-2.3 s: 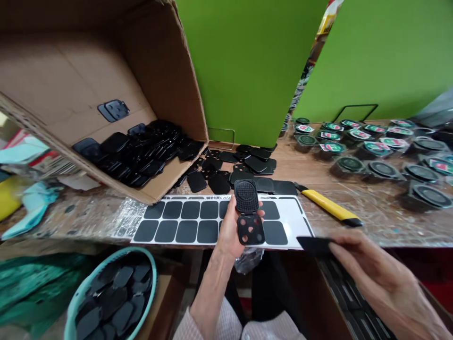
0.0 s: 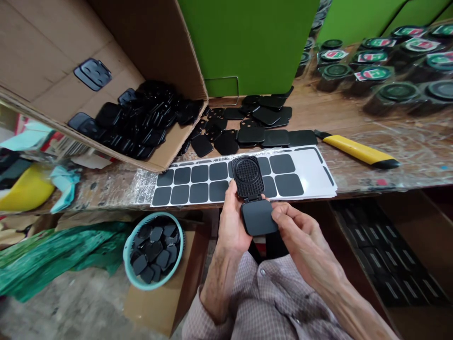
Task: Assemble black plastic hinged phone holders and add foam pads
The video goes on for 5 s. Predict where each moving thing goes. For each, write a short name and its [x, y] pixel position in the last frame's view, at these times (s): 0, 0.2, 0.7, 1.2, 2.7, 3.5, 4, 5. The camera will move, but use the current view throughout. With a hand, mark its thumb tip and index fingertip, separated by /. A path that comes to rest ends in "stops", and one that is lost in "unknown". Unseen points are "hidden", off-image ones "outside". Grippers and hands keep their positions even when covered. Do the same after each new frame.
black hinged phone holder: [253, 197] [252, 197] [250, 197] [252, 198] [251, 198] [248, 201] [168, 246] hidden
dark square foam pad: [260, 217] [259, 218] [263, 219] [259, 218] [256, 217] [254, 220] [174, 257] hidden
left hand: [234, 179]/[256, 186] [235, 179]/[256, 187] [232, 178]/[254, 185] [234, 179]/[256, 189] [235, 179]/[253, 187] [229, 184]/[254, 190] [157, 239]/[166, 240] [261, 190]/[263, 176]
right hand: [275, 209]/[270, 216] [272, 207]/[271, 217] [275, 209]/[270, 215] [272, 209]/[269, 217] [269, 211]/[272, 221] [269, 217]/[272, 221] [243, 247]/[244, 237] [282, 183]/[278, 185]

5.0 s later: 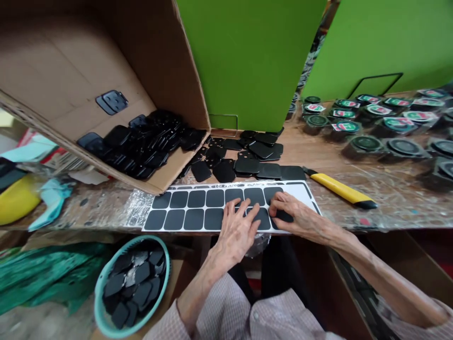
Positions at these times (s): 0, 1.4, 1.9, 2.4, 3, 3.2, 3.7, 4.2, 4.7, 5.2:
black hinged phone holder: [246, 166] [243, 165] [233, 174] [233, 215] [239, 223] stops
dark square foam pad: [282, 219] [336, 239] [295, 233] [258, 251] [249, 244] [247, 243] [247, 242] [246, 242] stops
left hand: [256, 221]/[257, 206] [237, 170]/[247, 157] [225, 161]/[243, 166] [217, 199]/[240, 205] [221, 204]/[247, 212] [223, 205]/[247, 214] [223, 205]/[248, 209] [223, 204]/[248, 213] [223, 204]/[246, 207] [223, 204]/[245, 206]
right hand: [275, 215]/[272, 217] [358, 230]/[361, 208] [314, 239]/[309, 222] [274, 246]/[273, 232] [259, 237]/[262, 249] [258, 236]/[260, 245] [258, 236]/[259, 245] [257, 236]/[260, 246] [256, 236]/[258, 244] [255, 235]/[258, 243]

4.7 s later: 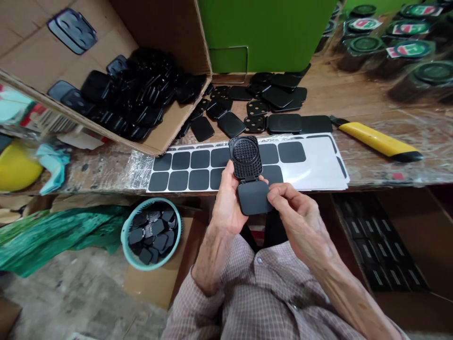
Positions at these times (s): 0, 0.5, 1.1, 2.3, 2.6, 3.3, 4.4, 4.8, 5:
black hinged phone holder: [249, 179] [248, 178] [248, 179] [121, 247] hidden hidden hidden hidden hidden
black hinged phone holder: [225, 117] [225, 117] [225, 117] [225, 117] [225, 117] [225, 117] [222, 119] [213, 117] [254, 149]
dark square foam pad: [292, 152] [292, 152] [292, 152] [292, 152] [292, 152] [288, 151] [306, 157] [315, 160] [316, 117]
left hand: [230, 160]/[258, 162] [230, 161]/[257, 162] [230, 160]/[257, 165] [132, 232]/[139, 232] unknown

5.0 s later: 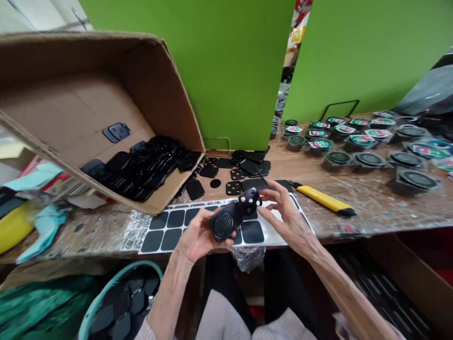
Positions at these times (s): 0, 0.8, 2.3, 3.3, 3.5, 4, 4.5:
black hinged phone holder: [237, 212] [223, 238] [236, 250] stops
dark square foam pad: [273, 192] [264, 252] [243, 272] [242, 271] stops
left hand: [214, 211]/[226, 212] [202, 217]/[225, 224] [214, 224]/[238, 227] [215, 224]/[238, 226] [215, 224]/[237, 225] stops
right hand: [262, 209]/[266, 186] [277, 252]/[270, 230] [251, 261]/[257, 278] [249, 261]/[251, 272] stops

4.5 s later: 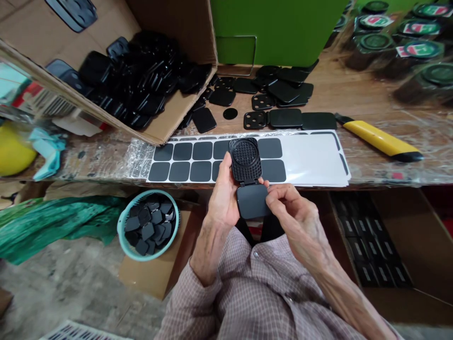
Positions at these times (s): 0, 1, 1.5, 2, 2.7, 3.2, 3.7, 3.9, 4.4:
black hinged phone holder: [248, 182] [246, 182] [160, 228] hidden hidden hidden hidden hidden hidden
dark square foam pad: [253, 201] [251, 200] [170, 239] hidden hidden hidden hidden hidden hidden
dark square foam pad: [273, 171] [273, 171] [273, 171] [273, 171] [269, 171] [278, 173] [271, 176] [313, 159] [345, 186]
left hand: [229, 154]/[256, 154] [220, 152]/[249, 160] [144, 217]/[159, 212] [122, 224]/[121, 226] [248, 173]/[250, 157] [253, 179]/[252, 161] [250, 181]/[249, 164] [246, 166]/[249, 155] [264, 120]/[277, 109]
right hand: [268, 194]/[268, 203] [265, 194]/[266, 201] [233, 226]/[240, 212] [241, 219]/[241, 213] [267, 166]/[259, 168] [265, 170]/[257, 169] [266, 168]/[262, 169] [335, 154]/[329, 152] [381, 176]/[371, 174]

